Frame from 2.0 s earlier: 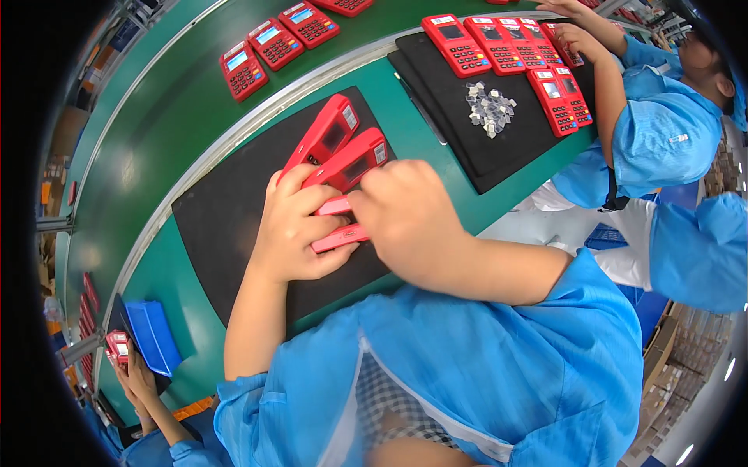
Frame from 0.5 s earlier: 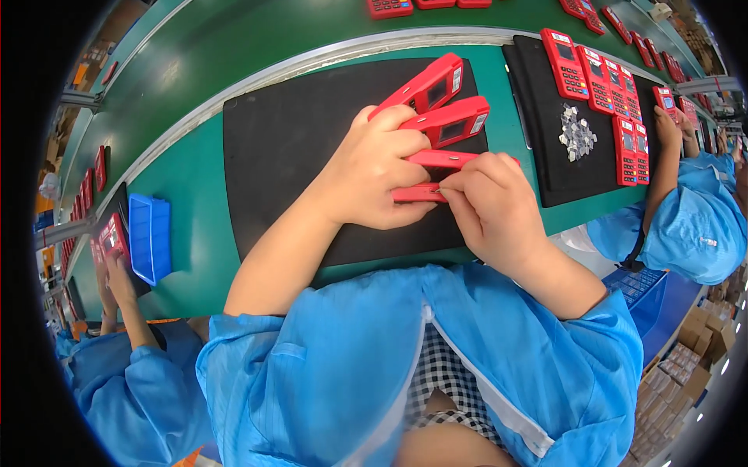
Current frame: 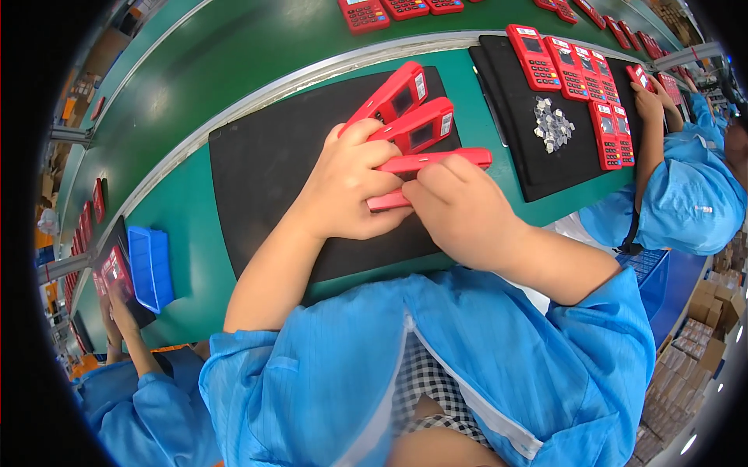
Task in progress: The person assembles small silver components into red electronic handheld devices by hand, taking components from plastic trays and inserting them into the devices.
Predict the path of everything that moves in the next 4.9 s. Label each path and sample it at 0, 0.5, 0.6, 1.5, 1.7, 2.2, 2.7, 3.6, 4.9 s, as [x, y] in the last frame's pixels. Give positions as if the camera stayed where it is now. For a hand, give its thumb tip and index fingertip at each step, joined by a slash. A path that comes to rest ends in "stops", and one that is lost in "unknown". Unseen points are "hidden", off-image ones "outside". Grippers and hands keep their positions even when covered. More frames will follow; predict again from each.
red handheld terminal: [395, 201] [408, 202] [401, 189] [402, 176] [395, 180] [395, 181] [393, 179] [401, 178] [403, 180]
red handheld terminal: [432, 161] [427, 167] [409, 158] [404, 143] [389, 146] [388, 146] [386, 145] [394, 147] [394, 150]
red handheld terminal: [414, 128] [408, 130] [386, 123] [379, 113] [380, 113] [380, 113] [378, 112] [378, 116] [363, 123]
red handheld terminal: [388, 100] [384, 101] [362, 97] [347, 90] [348, 91] [349, 89] [348, 89] [346, 91] [343, 96]
thin black stick tool: [490, 107] [490, 107] [490, 107] [488, 94] [435, 129] [426, 138] [431, 120] [430, 93] [360, 55]
left hand: [398, 207]/[395, 191] [392, 207]/[391, 189] [375, 204]/[373, 184] [374, 195]/[371, 174] [377, 194]/[369, 179] [374, 196]/[371, 176] [379, 192]/[368, 178] [378, 196]/[369, 179] [378, 200]/[372, 179]
right hand: [423, 213]/[414, 196] [459, 227]/[434, 203] [495, 154]/[480, 143] [485, 101]/[481, 83] [418, 147]/[419, 123] [402, 167]/[398, 147] [396, 163]/[396, 147] [402, 127]/[404, 115] [353, 102]/[346, 84]

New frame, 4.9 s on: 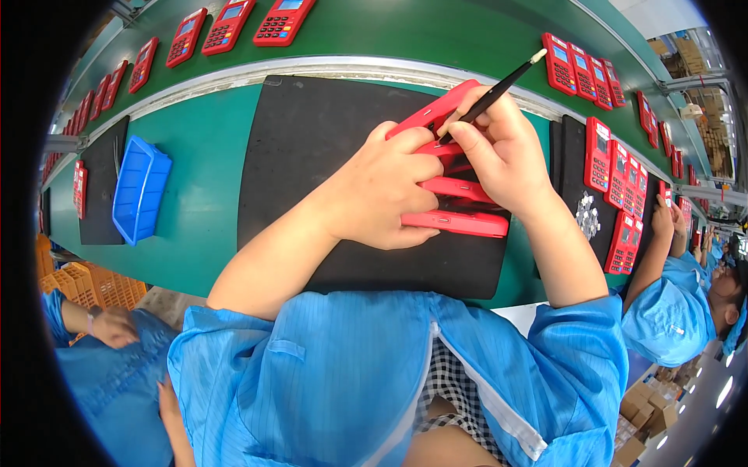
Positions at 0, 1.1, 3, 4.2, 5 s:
red handheld terminal: [455, 222] [456, 225] [380, 158] [278, 133] [330, 147]
red handheld terminal: [458, 189] [471, 198] [349, 123] [419, 134] [419, 134]
red handheld terminal: [442, 151] [452, 157] [437, 172] stops
red handheld terminal: [432, 113] [423, 119] hidden [468, 179] [493, 181]
thin black stick tool: [493, 95] [456, 56] [544, 179] [544, 179] hidden
left hand: [421, 229]/[426, 208] [418, 236]/[422, 214] [335, 142]/[361, 143] [253, 137]/[267, 152] [335, 214]/[327, 187]
right hand: [451, 129]/[453, 109] [431, 99]/[431, 88] [434, 114]/[447, 116] [451, 212]/[505, 143] [483, 230]/[508, 191]

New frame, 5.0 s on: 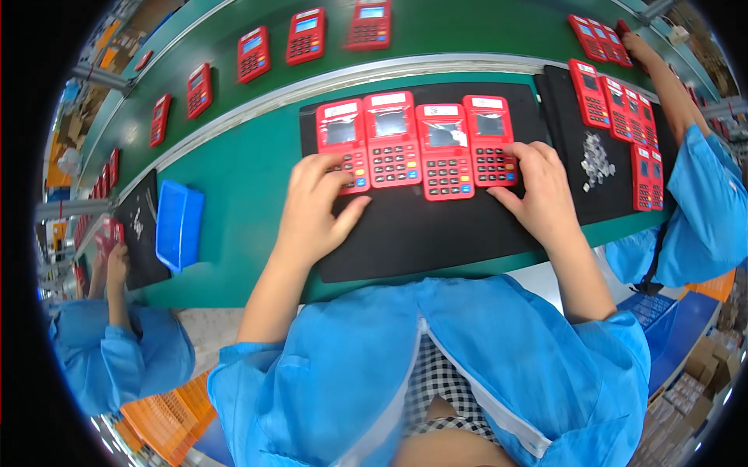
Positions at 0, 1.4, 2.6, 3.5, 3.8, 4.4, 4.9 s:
red handheld terminal: [342, 145] [371, 130] stops
red handheld terminal: [491, 140] hidden [509, 127] stops
left hand: [360, 201]/[347, 179] [477, 173]/[457, 115] [450, 187]/[423, 123] [448, 189]/[424, 125] [449, 188]/[425, 125] [450, 191]/[426, 126] [442, 195]/[417, 131]
right hand: [501, 191]/[510, 148] [510, 168]/[510, 111] [476, 197]/[482, 139] [478, 200]/[484, 140] [479, 200]/[484, 140] [477, 201]/[484, 140] [486, 203]/[495, 144]

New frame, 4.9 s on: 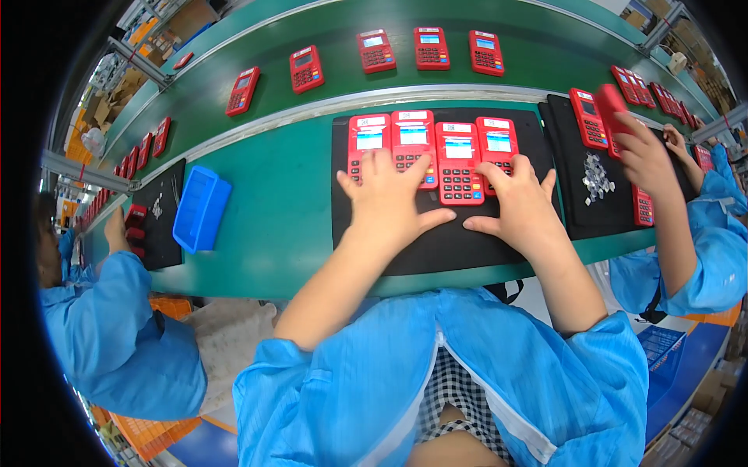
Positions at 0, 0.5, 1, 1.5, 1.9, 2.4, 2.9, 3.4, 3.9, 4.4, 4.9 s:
red handheld terminal: [369, 148] [369, 148] [304, 184] [447, 45] [566, 50] [570, 53] [577, 59] stops
red handheld terminal: [413, 144] [413, 144] [353, 177] [513, 51] [591, 64] [593, 66] stops
red handheld terminal: [458, 163] [458, 163] [392, 190] [546, 79] [612, 81] [613, 83] [614, 87] [614, 87] [614, 87] hidden hidden
red handheld terminal: [498, 147] [498, 147] [441, 176] [591, 81] [634, 89] [632, 92] [629, 96] [629, 96] [629, 96] hidden hidden
black work mat: [442, 193] [438, 202] [389, 214] [510, 126] [605, 104] [497, 118] [422, 197] [437, 188] stops
red handheld terminal: [612, 111] [612, 111] [612, 111] [612, 111] [612, 111] [582, 111] [551, 112] [492, 161] [468, 157] [449, 161] [468, 164]
left hand: [437, 221]/[415, 159] [340, 229]/[328, 203] [278, 255]/[279, 234] [407, 106]/[404, 89] [556, 50]/[553, 56] [337, 92]/[358, 82] [320, 228]/[316, 207] [495, 219]/[478, 132] [466, 184]/[457, 143] [459, 186]/[450, 166] [479, 188]/[468, 167]
right hand: [481, 230]/[489, 172] [516, 227]/[553, 202] [473, 234]/[494, 215] [615, 141]/[610, 136] [663, 118]/[654, 110] [635, 125]/[626, 102] [543, 99]/[541, 79] [505, 132]/[498, 113] [484, 185]/[474, 162] [485, 222]/[479, 185] [584, 213]/[588, 211]

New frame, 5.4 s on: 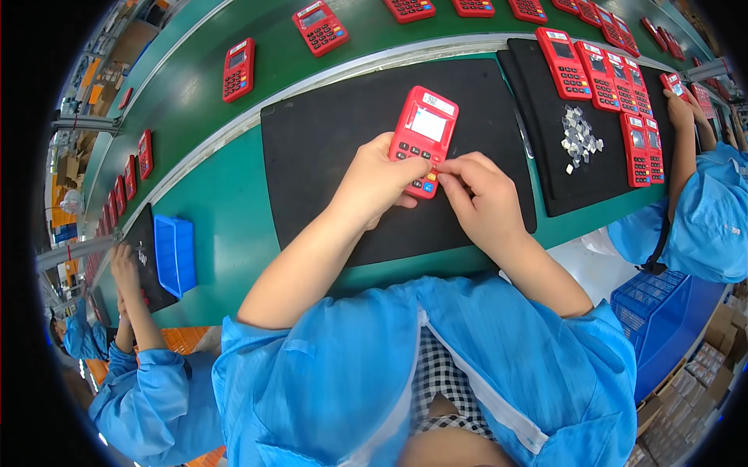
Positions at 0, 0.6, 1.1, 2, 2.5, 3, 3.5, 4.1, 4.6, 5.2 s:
red handheld terminal: [422, 141] [423, 143] [423, 143] [425, 143] [429, 144] [456, 177] [452, 168] [444, 161] [453, 183] [439, 190]
red handheld terminal: [563, 64] [563, 64] [563, 64] [563, 64] [563, 64] [563, 64] [563, 64] [563, 64] [544, 48] [443, 143]
small silver component: [569, 169] [569, 169] [569, 169] [569, 169] [569, 169] [568, 166] [477, 165] hidden hidden hidden
left hand: [432, 158]/[420, 147] [430, 165]/[418, 149] [429, 164]/[421, 148] [430, 161]/[423, 146] [414, 138]/[423, 145] [441, 187]/[435, 155] [444, 184]/[438, 159] [431, 182]/[431, 158] [436, 203]/[435, 174] [413, 201]/[414, 174]
right hand: [442, 183]/[440, 171] [444, 171]/[441, 163] [444, 171]/[442, 163] [445, 170]/[445, 164] [445, 221]/[430, 197] [574, 173]/[576, 169] [491, 166]/[493, 159] [452, 208]/[446, 180] [517, 41]/[537, 5] [566, 54]/[571, 32]

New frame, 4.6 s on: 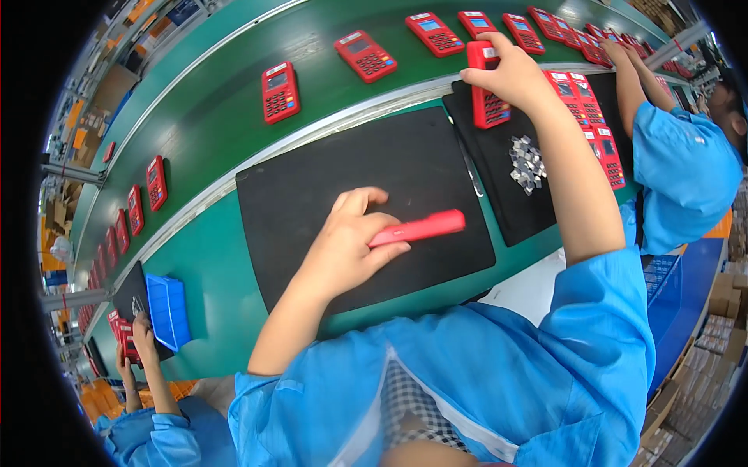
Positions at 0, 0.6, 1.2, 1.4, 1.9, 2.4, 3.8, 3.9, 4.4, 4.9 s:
red handheld terminal: [416, 229] [403, 237] [393, 252] [388, 258] [398, 261] [379, 291] [362, 289] [362, 289] [373, 291] [357, 293]
red handheld terminal: [487, 85] [399, 196] [394, 217] [390, 222] [402, 226] [386, 258] [369, 258] [370, 257] [359, 257] [348, 262]
red handheld terminal: [566, 97] [541, 107] [366, 187] [373, 193] [379, 197] [373, 223] [350, 225] [351, 225] [330, 232] [333, 232]
red handheld terminal: [587, 98] [587, 98] [587, 98] [587, 98] [516, 88] [332, 196] [323, 196] [324, 196] [326, 193] [317, 200]
left hand: [400, 250]/[397, 224] [379, 251]/[377, 226] [368, 267]/[375, 242] [362, 273]/[371, 244] [362, 275]/[375, 250] [348, 297]/[358, 276] [334, 293]/[339, 276] [336, 293]/[340, 276] [345, 291]/[345, 279] [332, 297]/[338, 278]
right hand: [462, 82]/[479, 41] [514, 83]/[518, 58] [383, 167]/[388, 160] [501, 68]/[516, 48] [503, 64]/[513, 42] [361, 167]/[365, 162] [475, 142]/[471, 134] [473, 142]/[471, 135] [342, 226]/[339, 223] [357, 257]/[337, 234]

